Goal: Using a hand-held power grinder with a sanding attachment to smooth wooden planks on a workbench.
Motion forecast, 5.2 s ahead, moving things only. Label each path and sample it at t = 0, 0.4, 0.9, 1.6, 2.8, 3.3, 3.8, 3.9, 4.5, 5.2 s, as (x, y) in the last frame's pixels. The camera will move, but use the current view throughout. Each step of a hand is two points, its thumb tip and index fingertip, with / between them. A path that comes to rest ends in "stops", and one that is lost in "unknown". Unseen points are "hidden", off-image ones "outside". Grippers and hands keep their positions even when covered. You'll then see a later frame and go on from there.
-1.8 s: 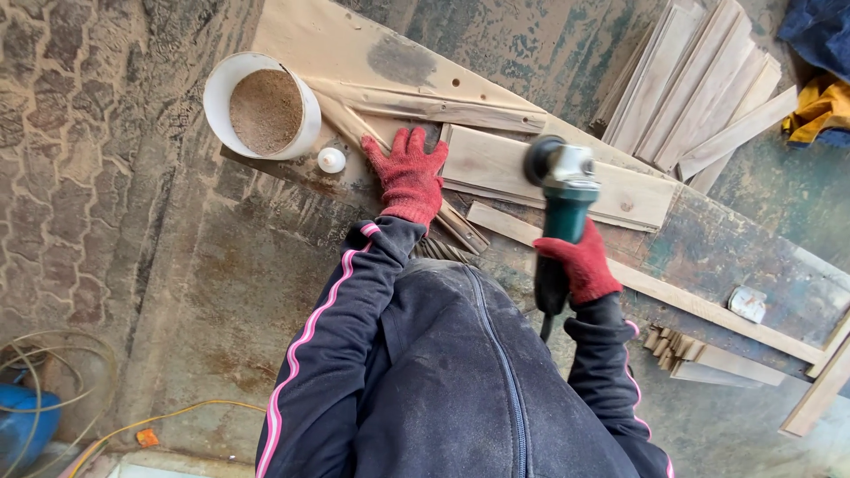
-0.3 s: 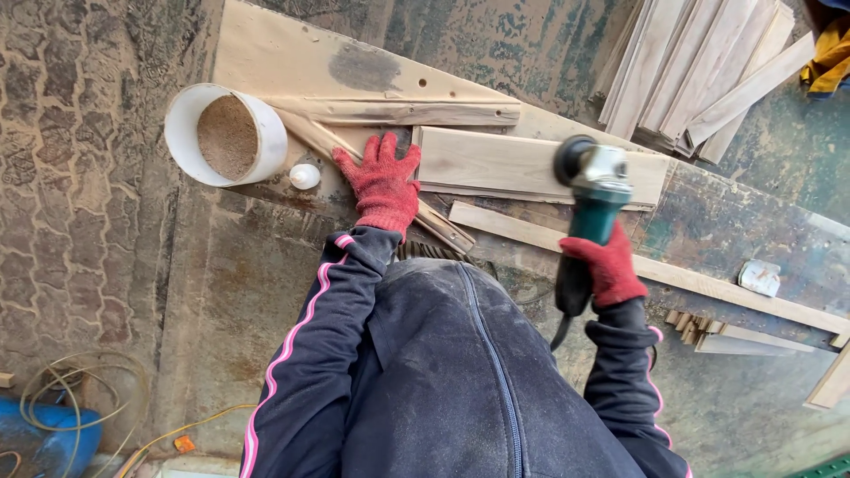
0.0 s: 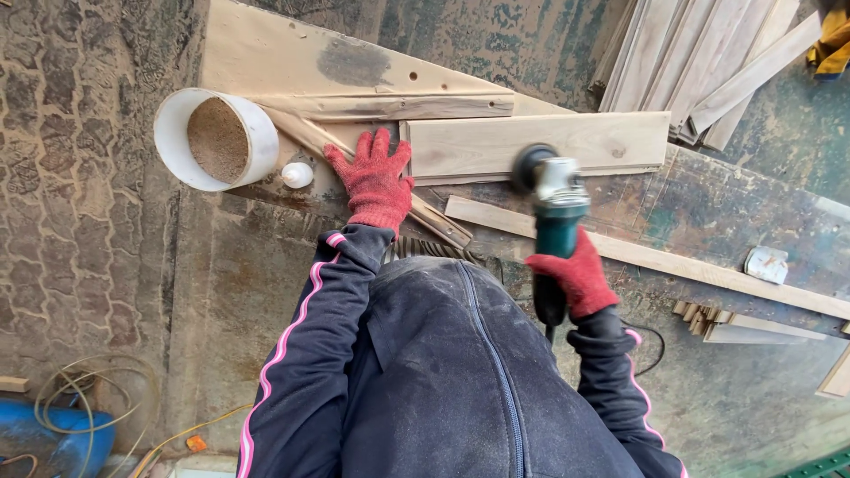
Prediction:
teal angle grinder with sanding disc: (556, 226) (539, 228) (624, 324) (573, 248) (558, 240) (537, 230) (537, 224) (523, 225) (568, 218) (600, 244)
wide grooved wooden plank: (535, 146) (547, 159) (546, 157) (548, 181) stops
left hand: (410, 179)/(406, 148) (411, 173)/(413, 145) (541, 157)/(564, 124) (472, 145)/(484, 124) (467, 139)/(483, 119) (466, 141)/(486, 121) stops
right hand: (513, 260)/(544, 234) (500, 274)/(531, 240) (573, 343)/(600, 327) (528, 263)/(565, 246) (513, 251)/(548, 237) (493, 248)/(527, 235) (497, 246)/(530, 228) (485, 247)/(519, 228) (522, 235)/(552, 222) (561, 257)/(590, 244)

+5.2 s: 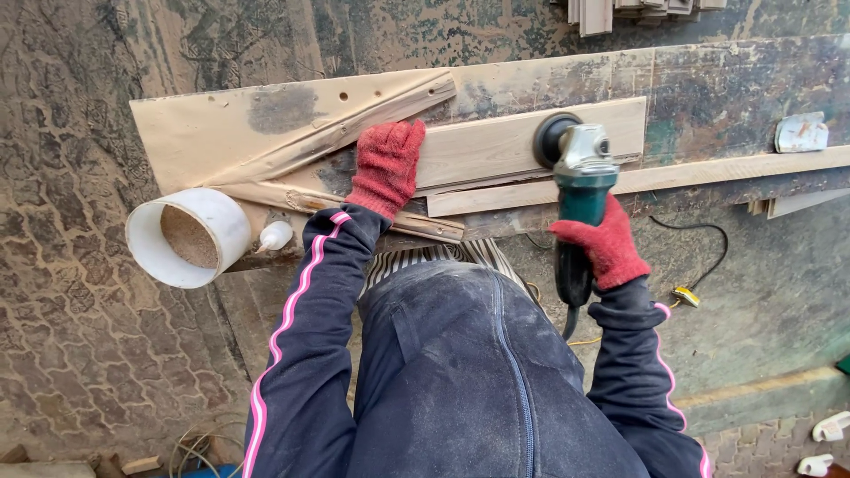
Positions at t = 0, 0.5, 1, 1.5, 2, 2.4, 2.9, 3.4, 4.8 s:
teal angle grinder with sanding disc: (582, 197) (535, 206) (466, 214) (535, 193) (525, 194) (458, 202) (588, 189) (506, 213) (513, 217)
left hand: (413, 150)/(423, 126) (540, 223)/(526, 213) (497, 227)/(491, 209) (573, 202)/(548, 183) (556, 208)/(536, 186) (491, 210)/(476, 193) (622, 204)/(600, 185) (552, 220)/(527, 211) (555, 239)/(527, 216)
right hand: (546, 227)/(575, 198) (507, 244)/(533, 209) (460, 262)/(472, 221) (513, 242)/(515, 222) (504, 248)/(505, 228) (454, 256)/(465, 214) (562, 230)/(567, 211) (492, 267)/(502, 226) (496, 268)/(513, 226)

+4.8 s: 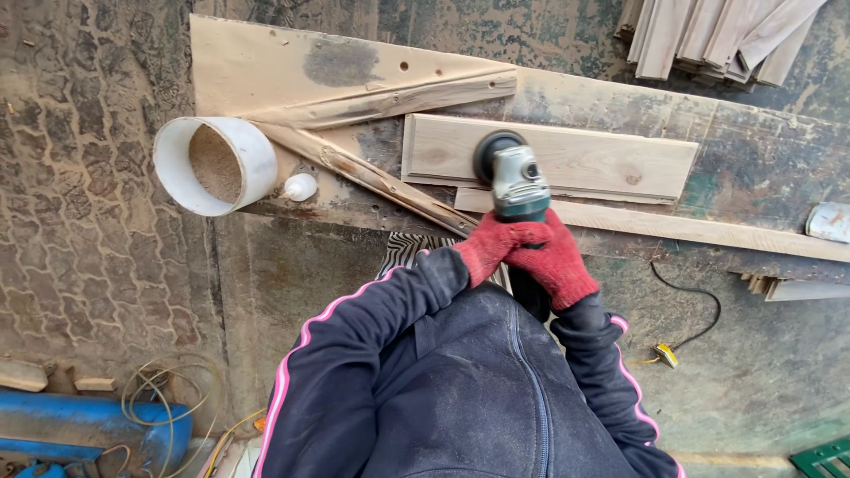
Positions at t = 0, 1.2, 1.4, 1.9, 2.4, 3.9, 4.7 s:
teal angle grinder with sanding disc: (522, 207) (503, 196) (579, 198) (684, 214) (736, 335) (658, 336) (591, 212)
wide grooved wooden plank: (549, 159) (549, 159) (549, 159) (561, 113) (558, 114) (547, 151) (525, 155)
left hand: (559, 236)/(535, 212) (528, 218)/(522, 200) (524, 192)/(512, 173) (431, 177)/(460, 149) (551, 150)/(568, 84) (520, 186)/(521, 204) (404, 148)/(382, 139)
right hand: (492, 252)/(519, 217) (488, 238)/(511, 202) (544, 231)/(571, 203) (640, 235)/(670, 218) (696, 355)/(712, 317) (630, 355)/(644, 317) (545, 229)/(578, 215)

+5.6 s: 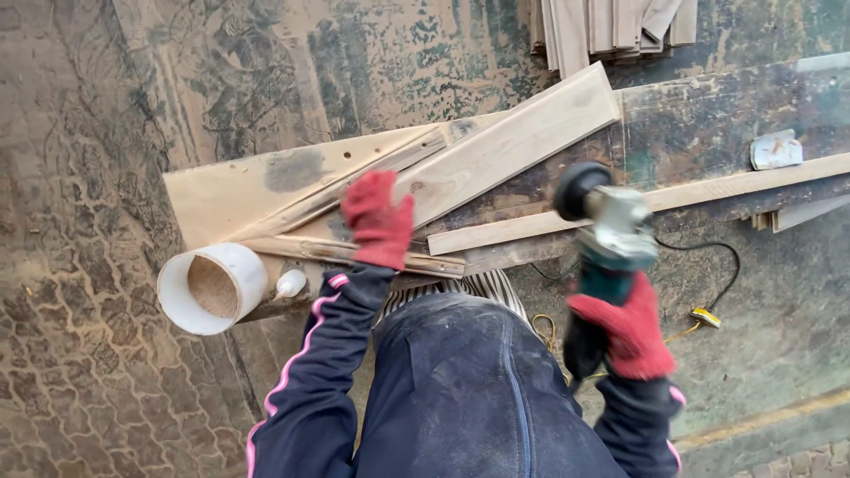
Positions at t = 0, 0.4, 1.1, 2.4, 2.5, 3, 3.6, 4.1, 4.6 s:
teal angle grinder with sanding disc: (608, 266) (675, 372) (756, 378) outside outside outside hidden hidden hidden
wide grooved wooden plank: (502, 153) (492, 144) (474, 249) stops
left hand: (414, 196)/(399, 178) (485, 192)/(463, 131) (748, 379)/(745, 367) (808, 276)/(795, 260) (738, 261)/(728, 249) (576, 284)/(550, 278) (606, 309)/(561, 299) outside outside
right hand: (565, 305)/(593, 270) (650, 390)/(661, 358) (739, 407)/(744, 366) (833, 241)/outside (823, 211)/outside outside (700, 258)/(720, 225) (848, 302)/(824, 292) outside

